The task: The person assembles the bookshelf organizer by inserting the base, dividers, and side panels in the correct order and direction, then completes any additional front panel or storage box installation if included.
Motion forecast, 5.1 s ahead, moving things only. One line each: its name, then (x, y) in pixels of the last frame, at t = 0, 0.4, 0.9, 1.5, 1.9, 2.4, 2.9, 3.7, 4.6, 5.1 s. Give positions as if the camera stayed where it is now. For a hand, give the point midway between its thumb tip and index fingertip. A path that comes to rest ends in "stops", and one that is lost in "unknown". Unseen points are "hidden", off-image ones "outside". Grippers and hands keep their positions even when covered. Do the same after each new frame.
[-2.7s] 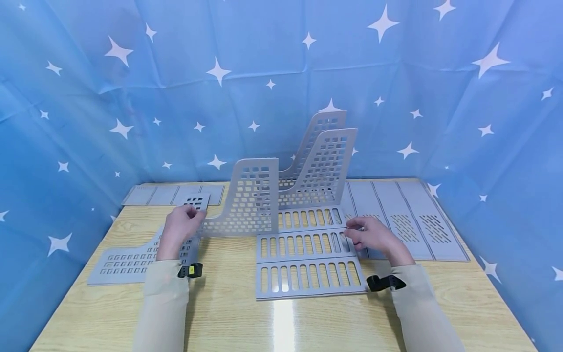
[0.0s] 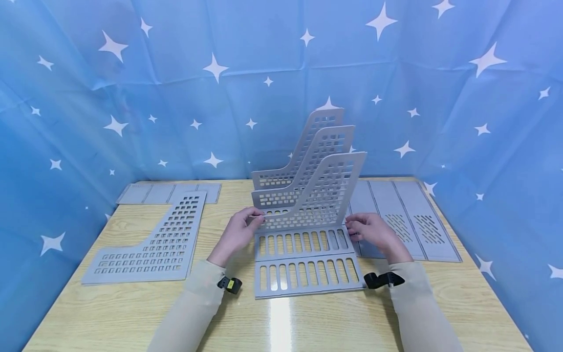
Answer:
gray organizer frame with slotted panel: (303, 226) (304, 224) (304, 224) (304, 224) (304, 223) (302, 216) stops
gray perforated L-shaped divider: (320, 199) (323, 199) (320, 196) (322, 196) (323, 195) (319, 188) (326, 185) stops
gray perforated L-shaped divider: (164, 249) (164, 249) (164, 249) (164, 249) (164, 249) (164, 249) (164, 249) (172, 249) (228, 208) (239, 205)
left hand: (271, 218) (274, 215) (276, 215) (268, 219) (263, 212) (264, 208) (246, 206) (178, 228) (225, 198) (236, 201)

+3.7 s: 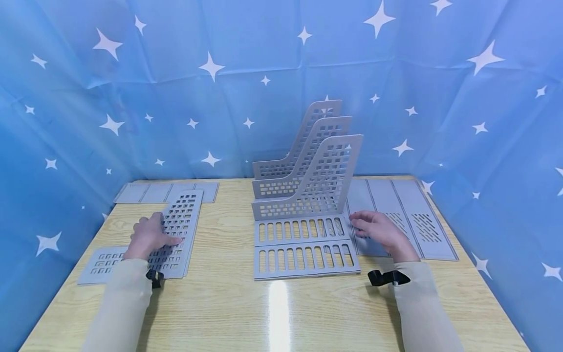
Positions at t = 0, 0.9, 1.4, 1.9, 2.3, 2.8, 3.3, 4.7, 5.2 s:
gray perforated L-shaped divider: (167, 250) (217, 214) (228, 212) (230, 215) (242, 216) (244, 222) (252, 223) (275, 220) (312, 219)
left hand: (175, 227) (222, 198) (233, 200) (239, 219) (251, 217) (255, 226) (262, 229) (237, 243) (269, 240)
right hand: (357, 219) (356, 219) (356, 219) (358, 229) (359, 229) (360, 228) (360, 229) (357, 231) (351, 231)

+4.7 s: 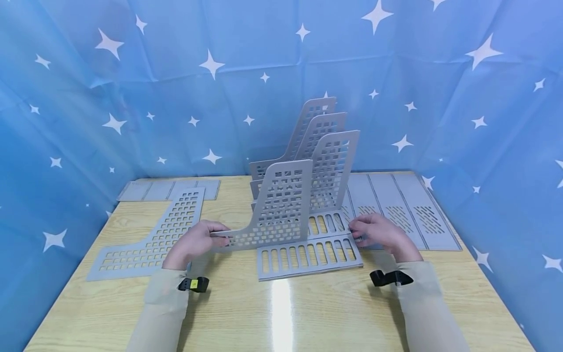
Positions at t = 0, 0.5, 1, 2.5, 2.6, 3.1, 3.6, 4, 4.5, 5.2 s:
gray perforated L-shaped divider: (276, 216) (313, 215) (317, 211) (314, 207) stops
gray perforated L-shaped divider: (162, 244) (162, 244) (162, 244) (171, 241) (170, 241) (175, 235) (209, 222) (215, 226) (204, 242) (260, 243)
left hand: (239, 240) (270, 236) (278, 234) (188, 233) (187, 233) (181, 212) (214, 210) (219, 219) (217, 244) (272, 246)
right hand: (357, 226) (352, 226) (349, 227) (343, 231) (344, 231) (343, 231) (343, 231) (343, 232) (349, 243) (349, 250)

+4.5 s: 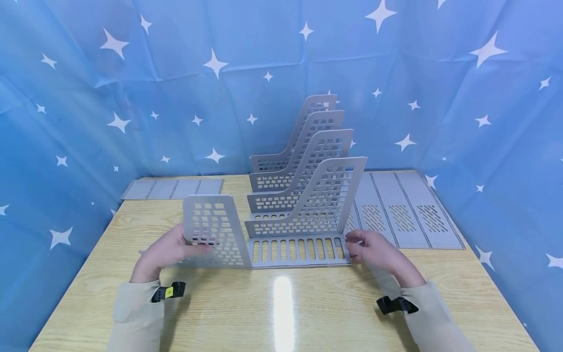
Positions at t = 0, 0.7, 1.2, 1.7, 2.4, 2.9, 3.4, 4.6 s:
gray organizer frame with slotted panel: (298, 204) (299, 203) (299, 203) (298, 203) (298, 203) (297, 202) (299, 201) (300, 193)
gray perforated L-shaped divider: (307, 173) (307, 173) (307, 173) (307, 173) (307, 173) (307, 173) (308, 174) (322, 175)
gray perforated L-shaped divider: (210, 241) (265, 241) (287, 239) (324, 242) (325, 240) (323, 241) (322, 242) (338, 235)
left hand: (221, 242) (276, 244) (296, 246) (324, 257) (311, 253) (251, 225) (262, 235) (250, 180)
right hand: (352, 241) (353, 248) (355, 248) (354, 252) (357, 255) (373, 186) (352, 175) (410, 176)

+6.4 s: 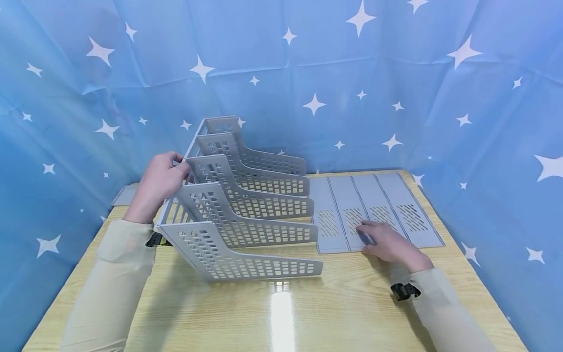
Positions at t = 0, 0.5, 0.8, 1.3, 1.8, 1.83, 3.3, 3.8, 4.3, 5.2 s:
large gray four-section vented panel: (369, 210) (367, 219) (369, 223) (374, 231) (366, 228) (364, 228) (353, 215) stops
left hand: (194, 166) (187, 167) (187, 166) (188, 165) (192, 165) (193, 165) (197, 172) (190, 182) (196, 185) (197, 182)
right hand: (364, 240) (354, 246) (349, 243) (353, 237) (341, 229) (342, 228) (346, 228) (339, 258) (328, 272) (326, 268)

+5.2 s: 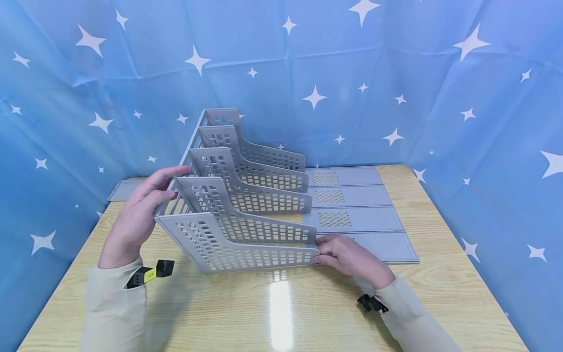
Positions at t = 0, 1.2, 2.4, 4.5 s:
gray perforated L-shaped divider: (230, 188) (230, 189) (229, 188) (234, 201)
gray perforated L-shaped divider: (223, 216) (223, 217) (223, 215) (222, 230)
gray perforated L-shaped divider: (212, 248) (212, 248) (209, 250) (201, 265)
large gray four-section vented panel: (352, 209) (352, 209) (352, 209) (355, 233)
left hand: (188, 179) (196, 176) (195, 178) (200, 151)
right hand: (325, 265) (332, 271) (322, 238) (325, 208)

